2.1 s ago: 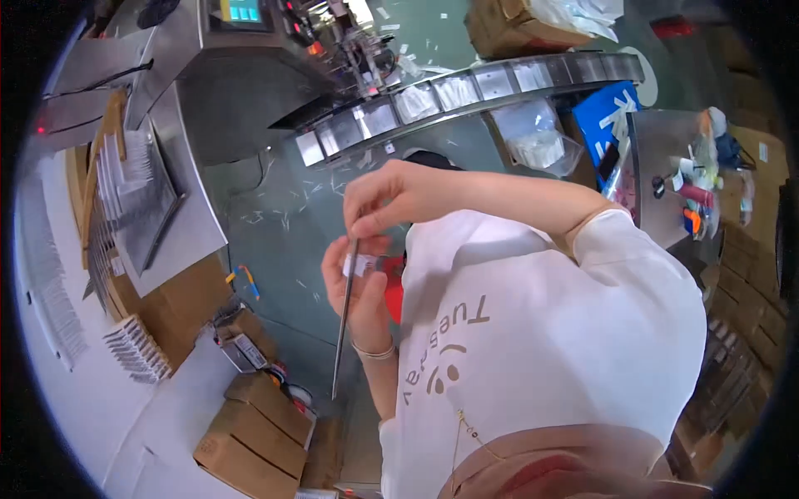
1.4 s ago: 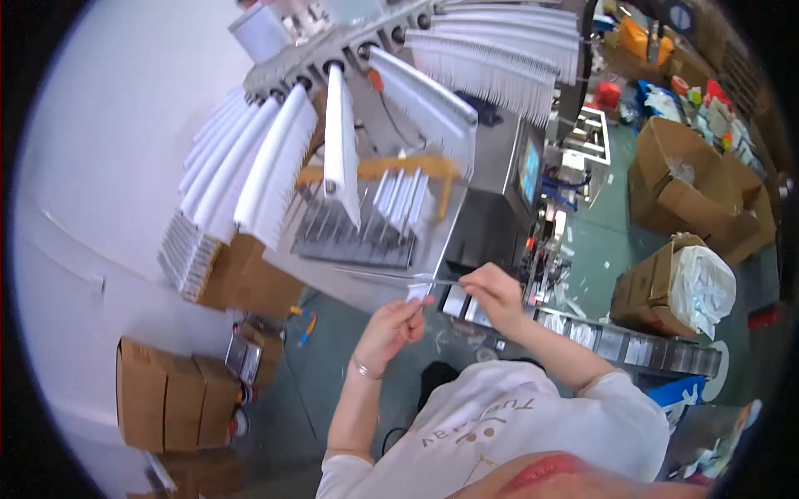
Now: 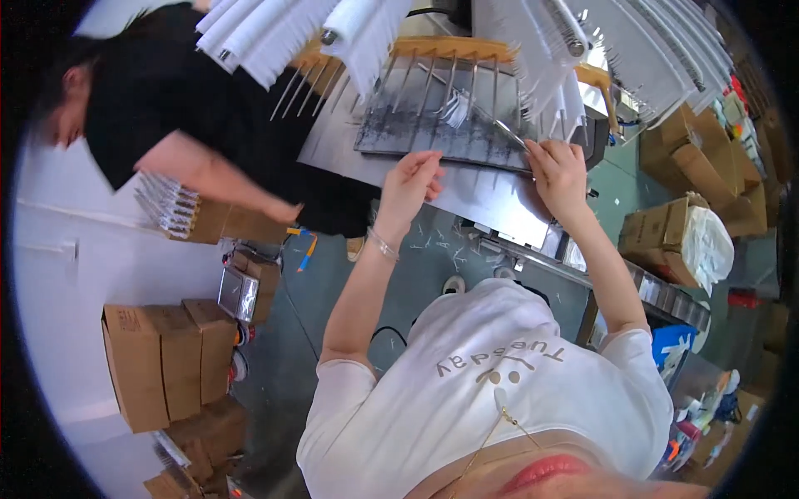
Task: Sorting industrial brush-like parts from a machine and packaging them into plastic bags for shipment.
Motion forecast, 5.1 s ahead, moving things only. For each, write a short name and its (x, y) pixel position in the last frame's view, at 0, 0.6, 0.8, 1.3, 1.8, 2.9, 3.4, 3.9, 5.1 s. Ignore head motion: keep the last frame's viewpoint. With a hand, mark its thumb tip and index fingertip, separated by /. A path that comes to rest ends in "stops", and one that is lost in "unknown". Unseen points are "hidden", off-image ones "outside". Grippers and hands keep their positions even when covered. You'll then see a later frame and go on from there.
left hand: (433, 162)/(439, 159) (426, 192)/(433, 188) (430, 202)/(438, 202) (478, 275)/(472, 293) (515, 281)/(508, 293) (535, 252)/(530, 249) (515, 282)/(510, 280) (505, 348)/(501, 346) (523, 273)/(518, 278)
right hand: (532, 157)/(531, 143) (534, 159)/(536, 143) (547, 169)/(549, 158) (587, 288)/(573, 294) (578, 292)/(582, 287) (506, 369)/(500, 370) (489, 357)/(485, 358) (488, 371)/(481, 373) (526, 379)/(524, 383)

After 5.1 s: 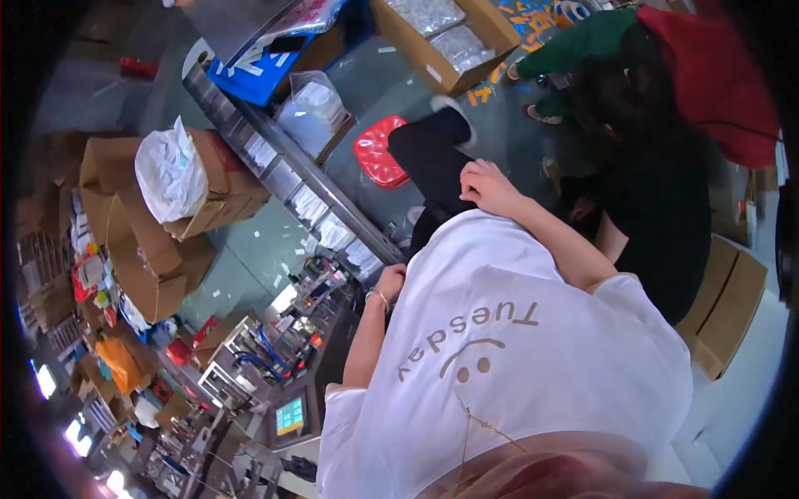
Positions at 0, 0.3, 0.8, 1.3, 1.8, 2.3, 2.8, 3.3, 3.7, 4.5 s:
bunch of white sachets: (307, 203) (307, 203) (307, 203) (307, 203) (307, 203) (307, 203) (314, 207) (306, 208) (299, 202) (262, 66)
left hand: (406, 277)/(413, 274) (383, 252)/(386, 246) (416, 179)/(420, 176) (393, 150)/(380, 165) (396, 144)/(382, 156) (341, 188)/(337, 200) (337, 202)/(332, 217) (338, 207)/(334, 222) (295, 218)/(306, 223) (248, 88)/(255, 80)
right hand: (466, 197)/(470, 193) (422, 144)/(428, 139) (413, 63)/(423, 57) (385, 75)/(398, 61) (382, 88)/(398, 74) (330, 133)/(330, 132) (323, 206)/(297, 191) (311, 204)/(295, 195) (302, 201)/(294, 205) (277, 78)/(259, 64)

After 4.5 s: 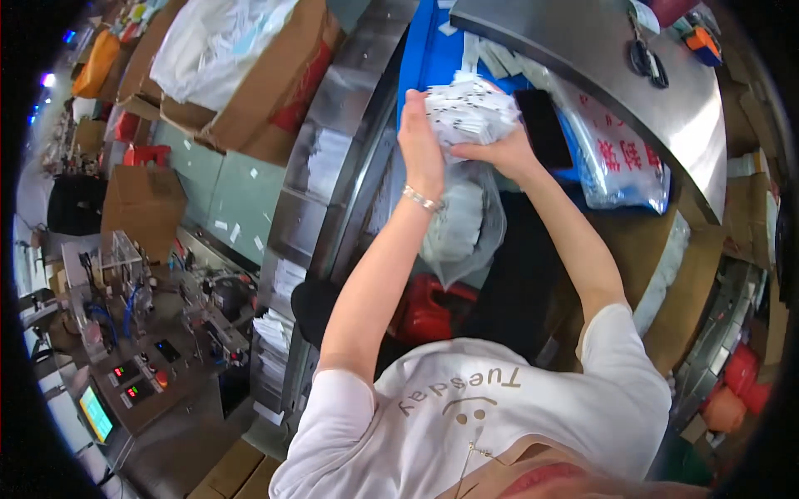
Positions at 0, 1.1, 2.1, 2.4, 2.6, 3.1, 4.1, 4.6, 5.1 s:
bunch of white sachets: (469, 110) (486, 91) (495, 90) (503, 100) (475, 178) (449, 227) (454, 200) hidden hidden
bunch of white sachets: (273, 331) (273, 331) (273, 331) (273, 331) (273, 331) (273, 331) (273, 331) (273, 331) (279, 316)
clear plastic bag of sachets: (459, 225) (459, 225) (459, 225) (459, 225) (459, 225) (454, 220) (449, 227) (439, 229) (442, 224)
left hand: (406, 97)/(432, 96) (450, 58)/(469, 66) (451, 60)/(482, 68) (456, 77)/(489, 81) (443, 171)/(463, 159) (461, 245)/(445, 243) (475, 295)/(472, 291) (454, 287)/(452, 283) (283, 304)/(271, 330)
right hand: (454, 156)/(472, 87) (471, 137)/(497, 69) (478, 125)/(502, 68) (483, 132)/(501, 74) (472, 211)/(463, 146) (460, 246)/(455, 200) (446, 258)/(445, 212) (453, 247)/(444, 200) (449, 227)/(447, 218)

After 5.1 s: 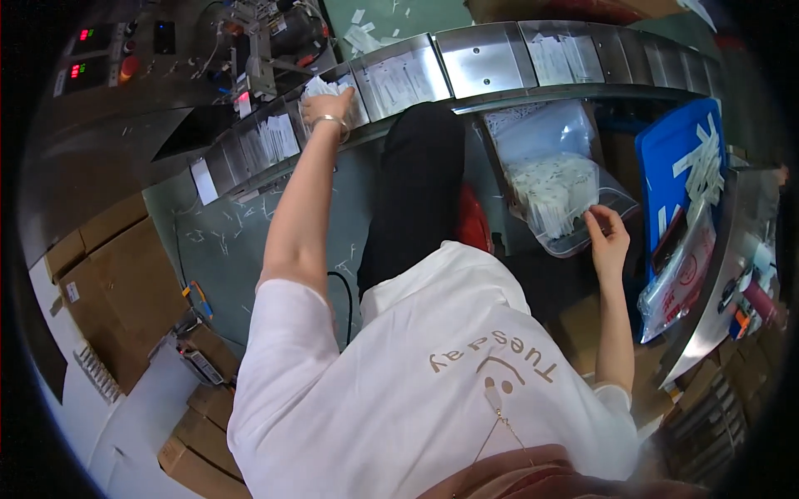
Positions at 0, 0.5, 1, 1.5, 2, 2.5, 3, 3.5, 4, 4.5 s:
bunch of white sachets: (327, 95) (333, 94) (311, 101) (289, 116) (497, 108) (679, 203) (689, 196) (689, 198) (689, 191) (693, 200)
left hand: (349, 89)/(302, 100) (355, 101)/(311, 105) (327, 106)/(297, 105) (301, 115)/(287, 98) (502, 125)/(504, 91) (693, 186)/(685, 164) (701, 169)/(695, 168) (697, 192)/(694, 173) (701, 160)/(695, 174) (708, 165)/(699, 182)
right hand: (591, 216)/(594, 209) (600, 217)/(601, 213) (588, 193)/(590, 187) (385, 140)/(400, 74) (502, 119)/(492, 78) (674, 200)/(678, 181) (663, 199)/(700, 194) (659, 196)/(704, 198) (660, 186)/(698, 188) (666, 194)/(700, 191)

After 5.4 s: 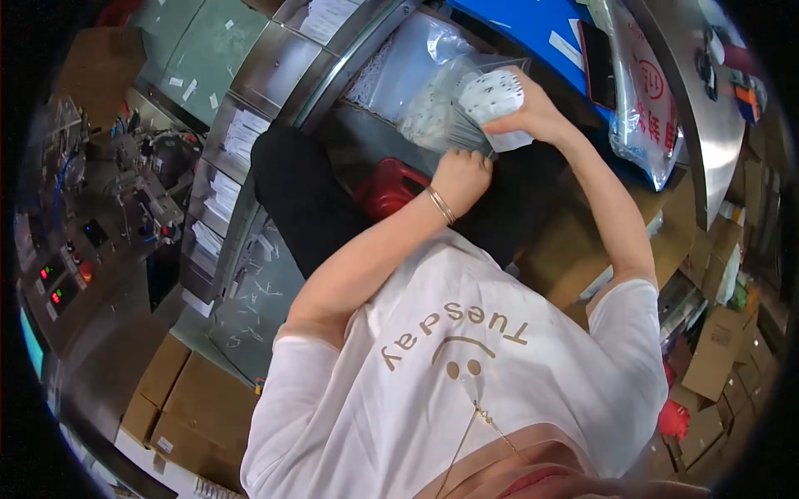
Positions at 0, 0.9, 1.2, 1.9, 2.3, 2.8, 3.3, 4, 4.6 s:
bunch of white sachets: hidden (240, 184) (240, 184) (240, 184) (235, 174) (231, 168) (211, 179) (265, 157) (255, 168)
clear plastic bag of sachets: (459, 110) (463, 112) (444, 94) (443, 106) stops
left hand: (484, 170)/(479, 167) (476, 155)/(470, 153) (466, 140)/(458, 138) (231, 202)/(227, 208) (251, 162)/(244, 188) (225, 149)/(247, 164) (228, 163)/(223, 169) (297, 188)/(259, 157) (224, 175)/(225, 152)
right hand: (490, 125)/(491, 76) (470, 112)/(468, 56) (460, 90)/(467, 38) (413, 47)/(411, 35) (388, 53)/(387, 42) (384, 63)/(384, 54) (319, 99)/(316, 90) (260, 194)/(239, 164) (264, 197)/(234, 155)

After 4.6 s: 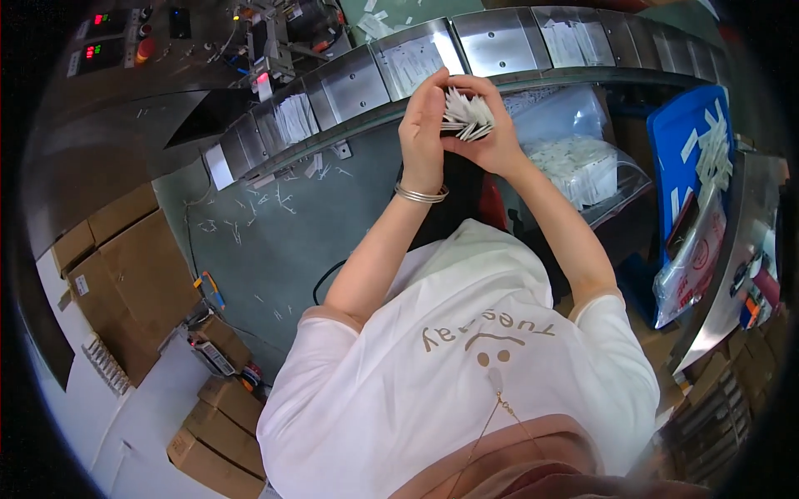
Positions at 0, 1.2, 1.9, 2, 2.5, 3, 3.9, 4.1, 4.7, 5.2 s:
bunch of white sachets: (467, 114) (473, 114) (590, 181) (592, 166) hidden hidden hidden hidden hidden hidden
bunch of white sachets: (413, 62) (413, 62) (413, 62) (413, 62) (427, 60) (424, 52) (445, 69) (443, 71) (492, 78) (499, 120)
left hand: (443, 93)/(445, 72) (430, 92)/(452, 79) (569, 194)/(558, 187) (565, 186)/(557, 183) (413, 44)/(399, 49) (434, 65)/(411, 59) (444, 84)/(429, 58) (443, 85)/(434, 71) (508, 86)/(502, 66) (518, 136)/(515, 100)
right hand: (440, 139)/(455, 84) (441, 138)/(456, 99) (577, 194)/(592, 179) (568, 190)/(585, 173) (577, 199)/(604, 173) (601, 201)/(614, 190) (610, 204)/(619, 195) (609, 203)/(618, 194) (511, 145)/(535, 78) (472, 132)/(504, 82)

